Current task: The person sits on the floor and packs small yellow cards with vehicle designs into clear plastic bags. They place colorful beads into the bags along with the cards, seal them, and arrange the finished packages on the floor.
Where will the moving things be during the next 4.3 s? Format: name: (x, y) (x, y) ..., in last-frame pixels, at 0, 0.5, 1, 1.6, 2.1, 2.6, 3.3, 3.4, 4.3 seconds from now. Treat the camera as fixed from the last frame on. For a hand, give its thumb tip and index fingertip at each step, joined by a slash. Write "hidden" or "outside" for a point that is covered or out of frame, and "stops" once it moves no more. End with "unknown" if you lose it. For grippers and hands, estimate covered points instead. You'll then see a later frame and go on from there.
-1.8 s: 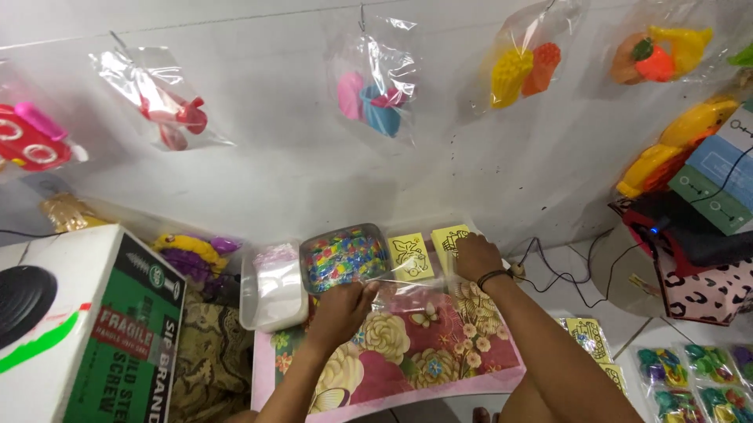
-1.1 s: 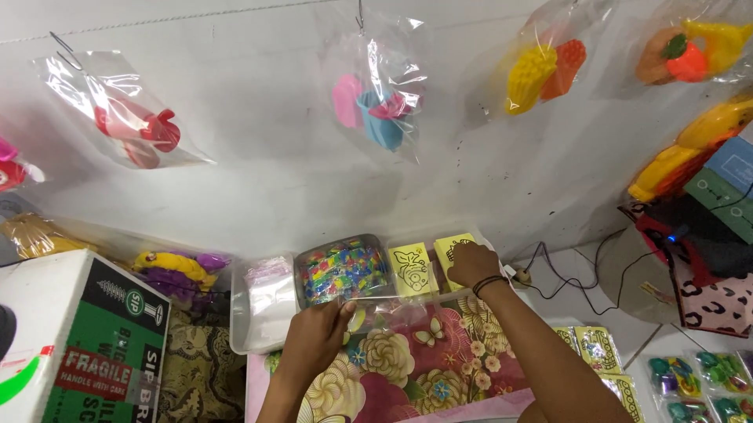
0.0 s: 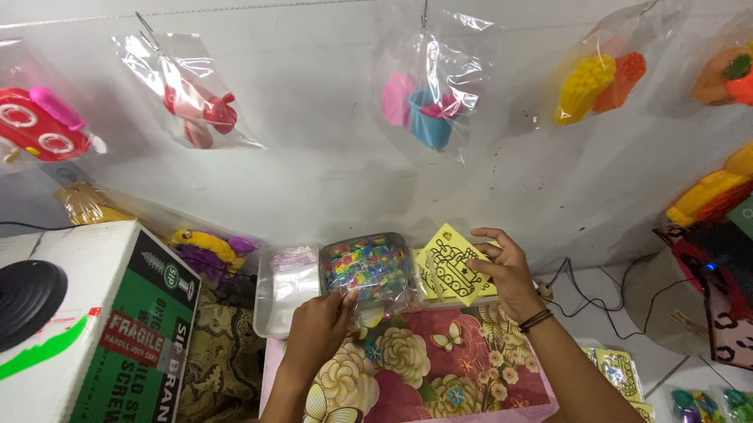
yellow card with tank drawing: (454, 264) (453, 276) (449, 290) (438, 298) (437, 303) (433, 303) (425, 305) (422, 303) (404, 301)
clear plastic bag: (384, 289) (382, 289) (390, 298) (414, 297) stops
left hand: (354, 295)/(340, 322) (352, 294)/(337, 320) (360, 298)/(346, 315) (380, 308)/(381, 294) (378, 308)/(380, 292) (380, 312)/(380, 290) (385, 313)/(378, 278) stops
right hand: (471, 266)/(473, 233) (467, 273)/(463, 250) (460, 284)/(454, 265) (451, 294)/(441, 269) (442, 290)/(436, 285) (439, 288)/(439, 293) (438, 294)/(432, 283) (445, 300)/(438, 280) (427, 309)/(442, 309)

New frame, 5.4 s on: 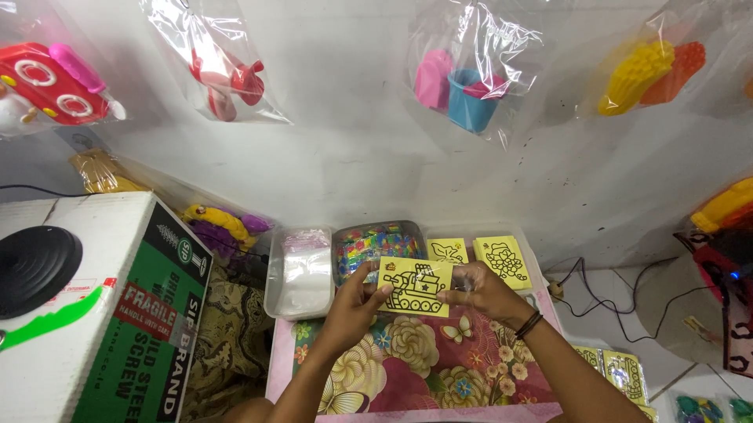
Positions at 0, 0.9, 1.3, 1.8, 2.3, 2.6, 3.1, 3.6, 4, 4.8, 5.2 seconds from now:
yellow card with tank drawing: (414, 287) (410, 283) (409, 286) (400, 281) (372, 269) (340, 252) (320, 245) (325, 247) stops
clear plastic bag: (424, 287) (420, 282) (420, 285) (411, 278) (386, 266) (352, 244) (333, 237) (337, 239) stops
left hand: (388, 288)/(387, 267) (392, 293)/(386, 271) (392, 294)/(393, 276) (380, 288)/(377, 263) (353, 277)/(354, 256) (320, 265)/(315, 250) (304, 262)/(295, 248) (307, 261)/(299, 248) (310, 260)/(304, 248) stops
right hand: (440, 300)/(434, 291) (436, 281)/(449, 289) (437, 282)/(446, 290) (430, 276)/(434, 282) (445, 253)/(442, 262) (439, 245)/(434, 252) (388, 331)/(375, 311) (375, 335)/(375, 321) (377, 327)/(377, 317) (378, 321)/(375, 317) (380, 317)/(373, 315)

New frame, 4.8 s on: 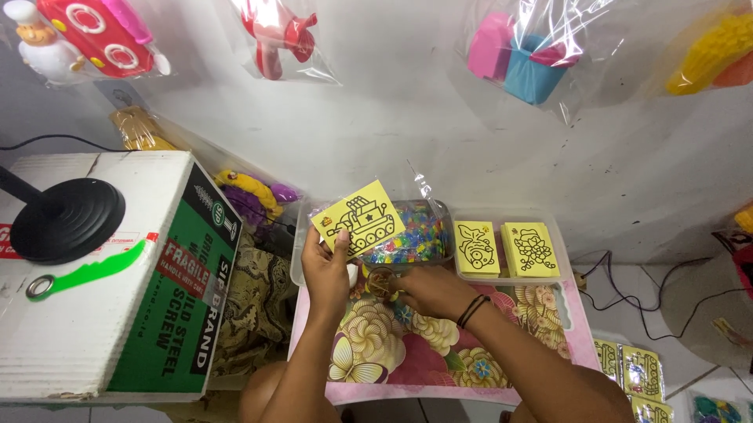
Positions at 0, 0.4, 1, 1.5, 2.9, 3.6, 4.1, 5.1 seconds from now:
right hand: (402, 297)/(398, 294) (403, 294)/(396, 291) (401, 291)/(393, 287) (398, 294)/(390, 287) (389, 296)/(391, 288) (386, 295)/(383, 290) (396, 295)/(402, 300) (432, 301)/(429, 297)

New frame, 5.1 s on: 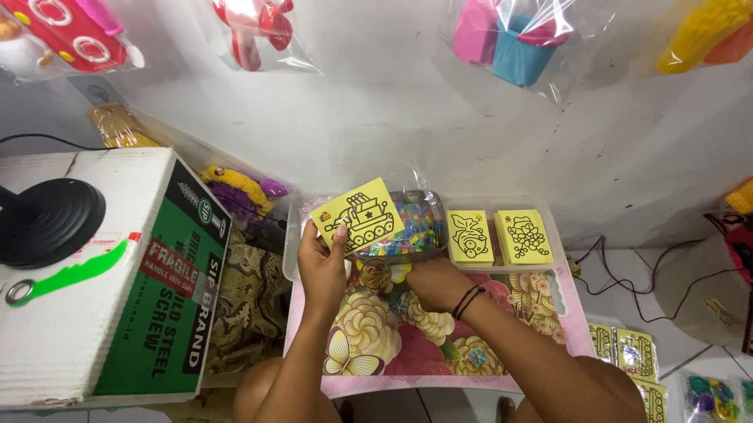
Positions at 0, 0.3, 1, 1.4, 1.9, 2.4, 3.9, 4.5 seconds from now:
yellow card with tank drawing: (356, 217) (357, 217) (360, 219) (359, 218) (359, 219) (362, 220) (408, 240) (422, 252)
clear plastic bag: (371, 211) (371, 211) (374, 213) (373, 212) (373, 213) (376, 214) (422, 236) (436, 248)
left hand: (337, 228)/(336, 223) (337, 228)/(337, 224) (341, 229)/(340, 221) (338, 228)/(338, 224) (340, 228)/(340, 222) (343, 231)/(344, 226) (382, 247)/(384, 235) (402, 256)/(407, 247)
right hand: (426, 293)/(423, 289) (426, 292)/(422, 287) (427, 297)/(426, 296) (412, 305)/(419, 307) (411, 303)/(417, 307) (415, 298)/(421, 295) (478, 222)/(477, 213) (458, 247)/(451, 239)

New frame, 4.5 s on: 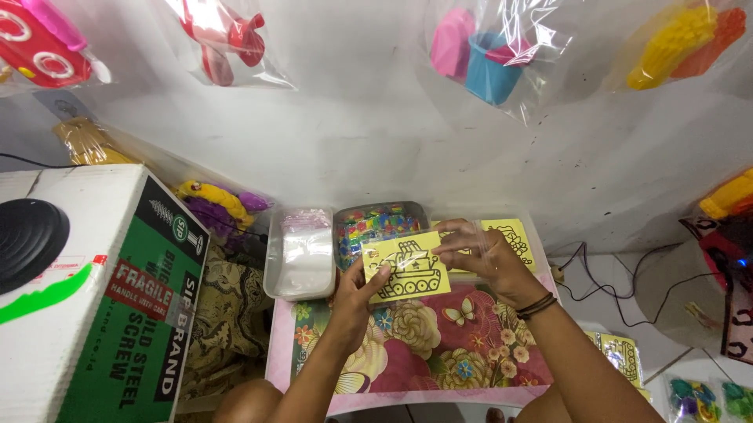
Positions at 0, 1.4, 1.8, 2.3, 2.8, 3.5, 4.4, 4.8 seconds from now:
yellow card with tank drawing: (406, 267) (399, 267) (398, 267) (397, 266) (396, 267) (396, 268) (391, 262) (381, 255)
clear plastic bag: (420, 262) (413, 264) (412, 265) (411, 265) (412, 266) (411, 266) (405, 260) (396, 251)
left hand: (386, 271)/(391, 261) (393, 274)/(386, 261) (391, 274)/(385, 262) (391, 273)/(384, 261) (392, 273)/(385, 260) (389, 274)/(383, 259) (386, 270)/(380, 258) (374, 263)/(370, 252)
right hand: (442, 262)/(434, 253) (441, 254)/(437, 259) (438, 256)/(434, 261) (435, 259)/(428, 269) (433, 265)/(421, 273) (429, 265)/(414, 275) (471, 225)/(432, 241) (450, 227)/(435, 246)

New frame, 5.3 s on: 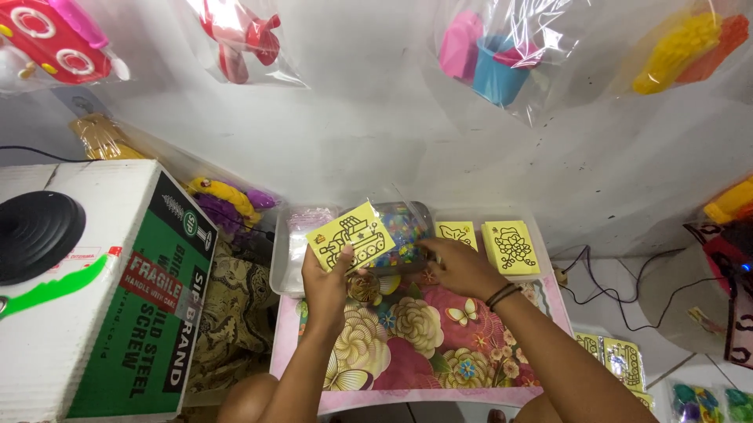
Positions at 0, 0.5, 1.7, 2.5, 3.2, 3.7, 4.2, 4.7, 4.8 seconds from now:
yellow card with tank drawing: (351, 239) (356, 240) (357, 242) (368, 248) (389, 258) (392, 263) (397, 264) (404, 266) (403, 266)
clear plastic bag: (364, 231) (369, 233) (370, 235) (383, 243) (403, 256) (405, 260) (410, 262) (417, 265) (416, 265)
pinch of colorful beads: hidden hidden hidden (443, 221) (419, 246) (414, 250) (408, 253) (392, 257) (391, 257)
left hand: (345, 250)/(336, 239) (351, 249)/(341, 237) (352, 250)/(344, 237) (363, 256)/(355, 243) (383, 266)/(376, 251) (386, 268)/(380, 251) (392, 268)/(385, 250) stops
right hand: (435, 265)/(423, 247) (410, 270)/(406, 259) (422, 250)/(424, 246) (457, 225)/(459, 202) (441, 245)/(439, 223) (433, 248)/(432, 228) (432, 249)/(431, 233) (410, 253)/(415, 249) (409, 255)/(414, 252)

